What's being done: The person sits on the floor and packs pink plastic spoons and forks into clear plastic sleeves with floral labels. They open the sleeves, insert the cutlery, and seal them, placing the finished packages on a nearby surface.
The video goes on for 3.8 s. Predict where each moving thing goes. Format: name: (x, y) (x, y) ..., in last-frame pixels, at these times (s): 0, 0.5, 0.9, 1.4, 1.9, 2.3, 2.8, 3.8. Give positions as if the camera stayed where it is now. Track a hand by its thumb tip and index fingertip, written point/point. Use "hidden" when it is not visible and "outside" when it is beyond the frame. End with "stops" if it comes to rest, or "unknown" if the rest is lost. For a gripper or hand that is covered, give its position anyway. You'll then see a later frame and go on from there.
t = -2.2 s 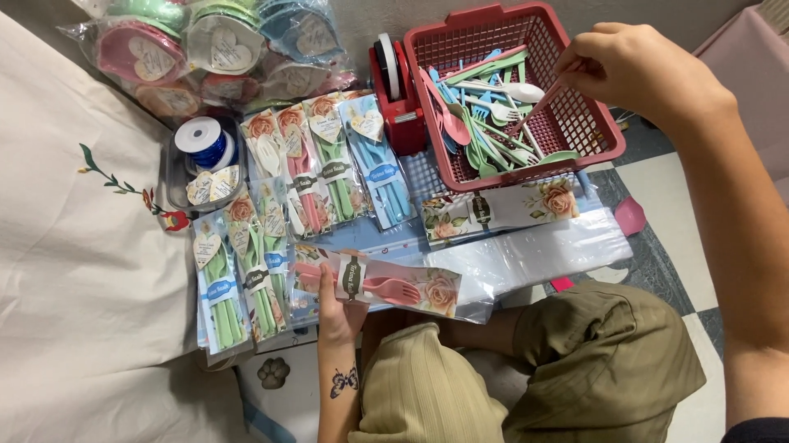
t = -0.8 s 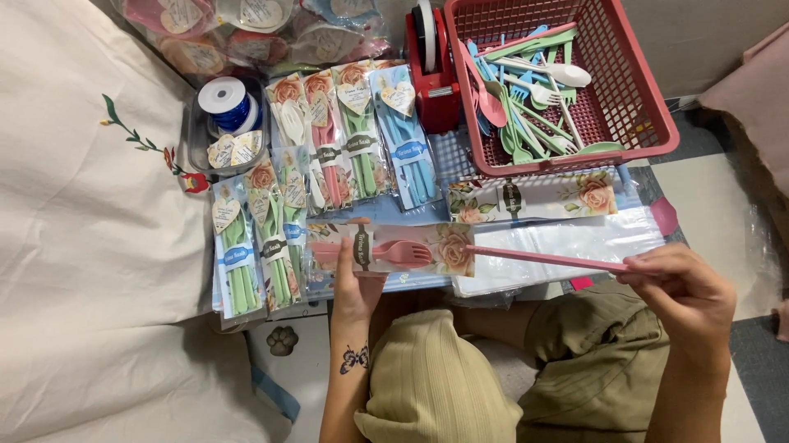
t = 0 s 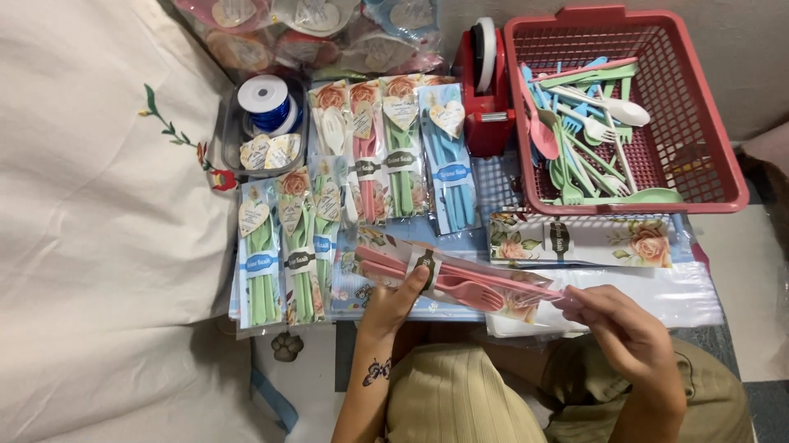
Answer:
clear floral sleeve with pink spoon and fork: (454, 281) (461, 293) (467, 300) (458, 297) (451, 289) (438, 291) (435, 286) (437, 277)
pair of pink chopsticks: (478, 276) (477, 288) (463, 286) (452, 282) (443, 276) (434, 277) (422, 264) (426, 258)
left hand: (422, 268)/(416, 244) (427, 280)/(432, 275) (438, 283)/(412, 310) (435, 277)/(439, 291) (438, 277)/(435, 254) (425, 263)/(432, 252) (398, 247)/(419, 234) (418, 249)/(422, 252)
right hand: (588, 317)/(567, 292) (577, 327)/(576, 314) (540, 327)/(557, 282) (524, 334)/(519, 308) (515, 314)/(512, 303) (480, 320)/(485, 291) (529, 340)/(542, 326) (477, 349)/(464, 287)

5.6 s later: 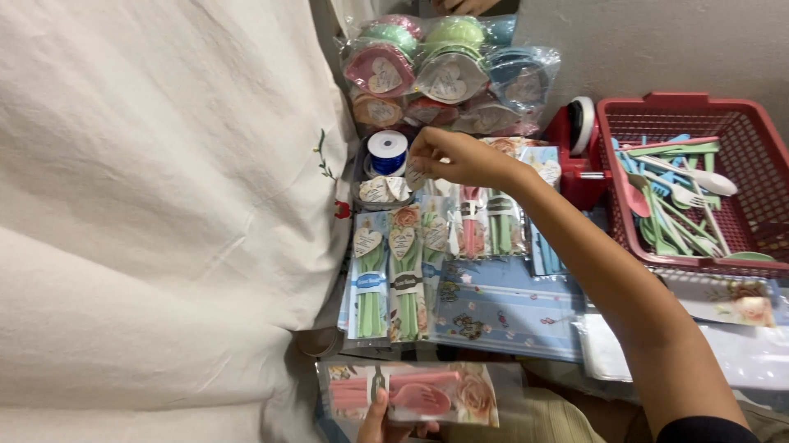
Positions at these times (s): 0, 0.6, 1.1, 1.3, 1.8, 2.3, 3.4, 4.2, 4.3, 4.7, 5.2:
clear floral sleeve with pink spoon and fork: (417, 393) (549, 311) (554, 303) (557, 303) (589, 308) (600, 314) (600, 310) (604, 312) (599, 312) (637, 331) (632, 397)
pair of pink chopsticks: (397, 380) (538, 296) (545, 291) (547, 290) (582, 297) (593, 301) (593, 298) (598, 298) (593, 297) (636, 316) hidden
heart-shaped paper tag: (417, 176) (786, 339) (737, 343) (725, 340) (678, 338) (671, 339) (657, 335) (641, 335) (633, 335) (687, 350) (663, 392)
left hand: (381, 387)/(436, 405) (547, 310)/(511, 343) (546, 293)/(561, 296) (549, 292)/(562, 293) (602, 309)/(590, 288) (614, 315)/(605, 292) (625, 307)/(611, 300) (612, 315)/(604, 315) (614, 307)/(597, 329) (546, 300)/(555, 288) (694, 410)/(700, 336)
right hand: (418, 173)/(418, 170) outside (765, 353)/(775, 325) (755, 354)/(764, 321) (736, 353)/(740, 296) (701, 366)/(709, 301) (690, 363)/(698, 302) (688, 379)/(683, 318) (688, 379)/(681, 318) (785, 386)/(779, 340) (741, 390)/(682, 358)

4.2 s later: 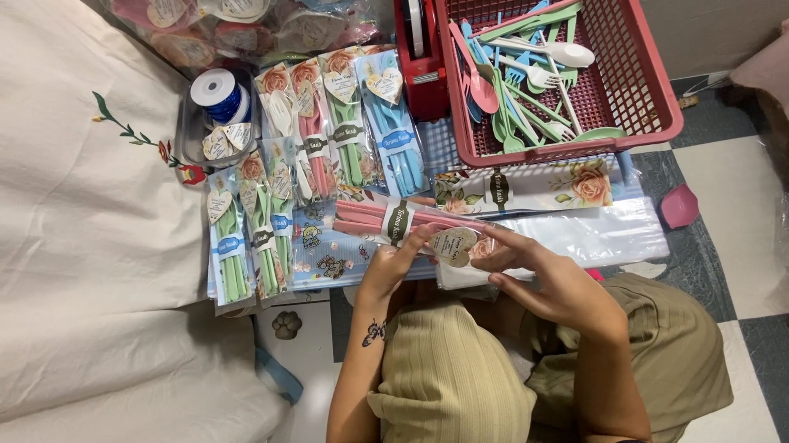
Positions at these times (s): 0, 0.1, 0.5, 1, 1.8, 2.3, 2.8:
clear floral sleeve with pink spoon and fork: (419, 230) (418, 230) (442, 244) (401, 318) (381, 254) (376, 254) (376, 278)
pair of pink chopsticks: (412, 217) (411, 216) (440, 228) hidden hidden hidden hidden
heart-shaped paper tag: (455, 245) (451, 246) (488, 252) (429, 307) hidden hidden hidden
left hand: (431, 230)/(434, 230) (434, 222)/(438, 243) (358, 231)/(388, 212) (437, 322)/(460, 244) (410, 279)/(390, 242) (399, 250)/(369, 239) (323, 278)/(333, 268)
right hand: (491, 280)/(480, 221) (491, 280)/(479, 222) (563, 270)/(551, 228) (503, 288)/(454, 268) (419, 276)/(423, 233) (395, 252)/(384, 246) (414, 261)/(435, 252)

